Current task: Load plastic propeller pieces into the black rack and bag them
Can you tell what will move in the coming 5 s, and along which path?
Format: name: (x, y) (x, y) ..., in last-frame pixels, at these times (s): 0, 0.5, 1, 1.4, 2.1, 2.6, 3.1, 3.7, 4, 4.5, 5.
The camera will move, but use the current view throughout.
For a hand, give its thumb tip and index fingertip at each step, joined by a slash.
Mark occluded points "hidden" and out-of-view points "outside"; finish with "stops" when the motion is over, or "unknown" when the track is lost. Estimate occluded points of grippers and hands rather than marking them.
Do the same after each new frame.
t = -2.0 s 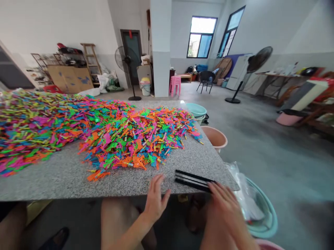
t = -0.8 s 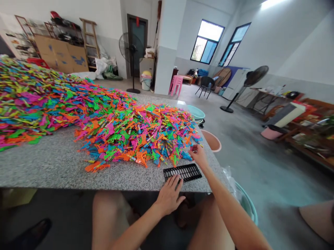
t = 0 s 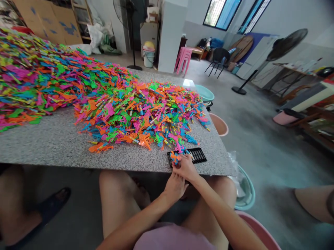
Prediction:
black slotted plastic rack: (187, 157) (185, 158) (187, 158) (187, 162) (189, 164) (188, 158) (190, 162) (194, 159) (193, 159) (193, 157) (190, 159)
orange, blue and pink plastic pieces: (177, 156) (177, 153) (174, 153) (177, 149) (175, 152) (169, 154) (172, 157) (172, 155) (171, 155) hidden hidden
green and pink plastic pieces: hidden hidden hidden hidden hidden hidden hidden (185, 147) (178, 154) (173, 151) (173, 152)
left hand: (188, 183)/(185, 171) (174, 175)/(172, 169) (170, 166)/(168, 166) (169, 166)/(168, 165) (169, 167)/(168, 166) (170, 167)/(169, 166) (172, 168)/(170, 157) (173, 157)/(179, 150) (173, 158)/(179, 150) (177, 163)/(183, 150) (174, 159)/(177, 155)
right hand: (174, 164)/(173, 163) (189, 154)/(189, 153) (171, 153)/(171, 152) (171, 151)/(171, 149) (171, 153)/(172, 151) (168, 154)/(165, 151) (174, 132)/(172, 134) (178, 156)/(179, 154) (173, 165)/(173, 164) (171, 164)/(170, 161) (172, 133)/(171, 136)

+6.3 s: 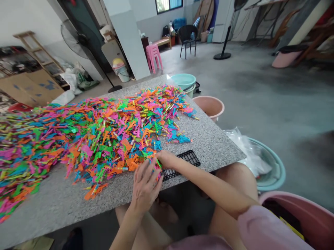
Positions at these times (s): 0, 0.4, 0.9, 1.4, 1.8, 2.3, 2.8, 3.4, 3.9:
black slotted plastic rack: (178, 165) (176, 165) (175, 164) (175, 163) (175, 165) (173, 166) (174, 173) (170, 171) (166, 171)
pink and blue plastic pieces: hidden hidden (174, 130) (167, 168) (157, 170) (156, 171) (154, 176) hidden hidden
blue plastic pieces: (183, 140) (176, 136) (181, 136) (187, 137) (187, 137) (186, 134) (166, 159) (150, 166) (148, 180)
left hand: (160, 176)/(162, 170) (159, 179)/(162, 174) (158, 180)/(162, 176) (158, 179)/(161, 175) (155, 178)/(158, 163) (159, 176)/(158, 168) (155, 182)/(156, 174) (153, 183)/(156, 175) (153, 182)/(155, 178)
right hand: (157, 165)/(156, 164) (184, 144)/(180, 143) (181, 135)/(178, 137) (165, 176)/(166, 176) (161, 176)/(160, 172) (183, 139)/(189, 133) (160, 165)/(159, 161) (155, 164)/(153, 159) (164, 149)/(159, 148)

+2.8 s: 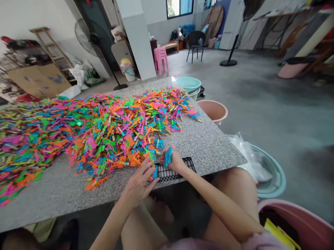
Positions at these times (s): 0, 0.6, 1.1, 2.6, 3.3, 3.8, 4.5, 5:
black slotted plastic rack: (175, 170) (171, 168) (167, 168) (169, 174) (171, 172) (166, 174) (169, 175) (170, 173)
blue plastic pieces: (168, 156) (152, 162) (151, 173) (147, 179) (152, 178) (148, 177) hidden hidden
pink and orange plastic pieces: hidden hidden hidden (158, 143) (161, 154) (160, 157) (151, 162) (151, 170)
left hand: (156, 178)/(157, 170) (154, 179)/(157, 171) (154, 178)/(156, 174) (154, 184)/(155, 177) stops
right hand: (161, 163)/(161, 159) (156, 162)/(155, 156) (165, 148)/(161, 146) (161, 146)/(159, 146) (157, 164)/(157, 157) (154, 166)/(154, 161) (159, 161)/(150, 157) (161, 143)/(160, 145)

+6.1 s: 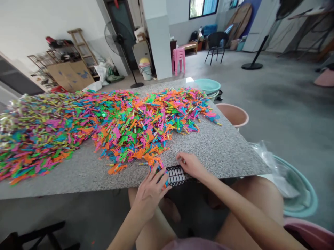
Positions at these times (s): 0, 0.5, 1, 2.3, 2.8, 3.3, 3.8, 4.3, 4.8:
black slotted plastic rack: (177, 175) (172, 180) (175, 173) (174, 172) (176, 171) (176, 171) (175, 172) (176, 172) (178, 170)
blue plastic pieces: (163, 175) (156, 182) hidden hidden hidden hidden hidden hidden hidden
orange plastic pieces: hidden hidden (189, 144) (175, 153) (165, 159) (162, 158) (161, 160) (160, 160) (157, 160)
left hand: (168, 184)/(169, 176) (158, 192)/(160, 183) (164, 180)/(164, 172) (162, 181)/(163, 172) (163, 181)/(163, 171) (163, 180)/(163, 172) (163, 179)/(163, 171) stops
right hand: (177, 165)/(172, 163) (167, 163)/(161, 162) (197, 149)/(198, 144) (173, 166)/(173, 164) (162, 166)/(161, 158) (162, 166)/(159, 161) (162, 166)/(160, 161) (161, 167)/(159, 163) (158, 161)/(157, 160)

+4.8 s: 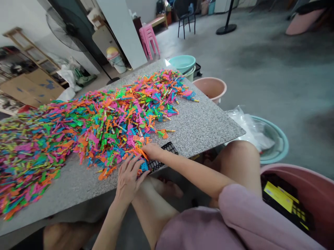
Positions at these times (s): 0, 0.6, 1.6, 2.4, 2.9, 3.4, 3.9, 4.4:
black slotted plastic rack: (160, 158) (159, 159) (157, 156) (157, 158) (153, 165) stops
green and orange plastic pieces: (163, 133) (163, 135) (148, 154) (146, 161) (141, 168) hidden hidden hidden
blue and orange plastic pieces: hidden hidden hidden hidden (164, 132) (163, 138) (144, 156) (140, 164)
left hand: (146, 170)/(144, 161) (147, 169)/(146, 158) (148, 170)/(146, 154) (147, 169)/(147, 161) (143, 177)/(143, 167) (142, 177)/(143, 169) (143, 177)/(144, 167) (142, 174)/(143, 161)
right hand: (144, 154)/(143, 153) (172, 130)/(171, 133) (152, 170)/(150, 164) (152, 125)/(148, 126) (161, 137)/(158, 138) (163, 142)/(158, 141) (148, 159)/(144, 158) (169, 132)/(167, 129)

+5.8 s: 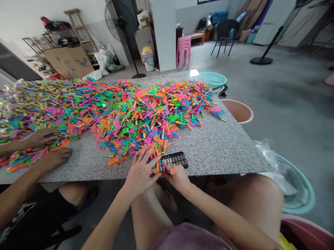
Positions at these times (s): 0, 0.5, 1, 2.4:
black slotted plastic rack: (170, 162) (170, 161) (169, 165) (165, 169)
pink and green plastic pieces: (168, 169) (161, 167) (155, 169) (155, 170)
left hand: (158, 171)/(161, 156) (160, 170)/(161, 161) (157, 171)/(160, 163) (156, 175)/(157, 166)
right hand: (165, 172)/(164, 170) (165, 172)/(162, 166) (182, 139)/(174, 133) (159, 160)/(160, 155)

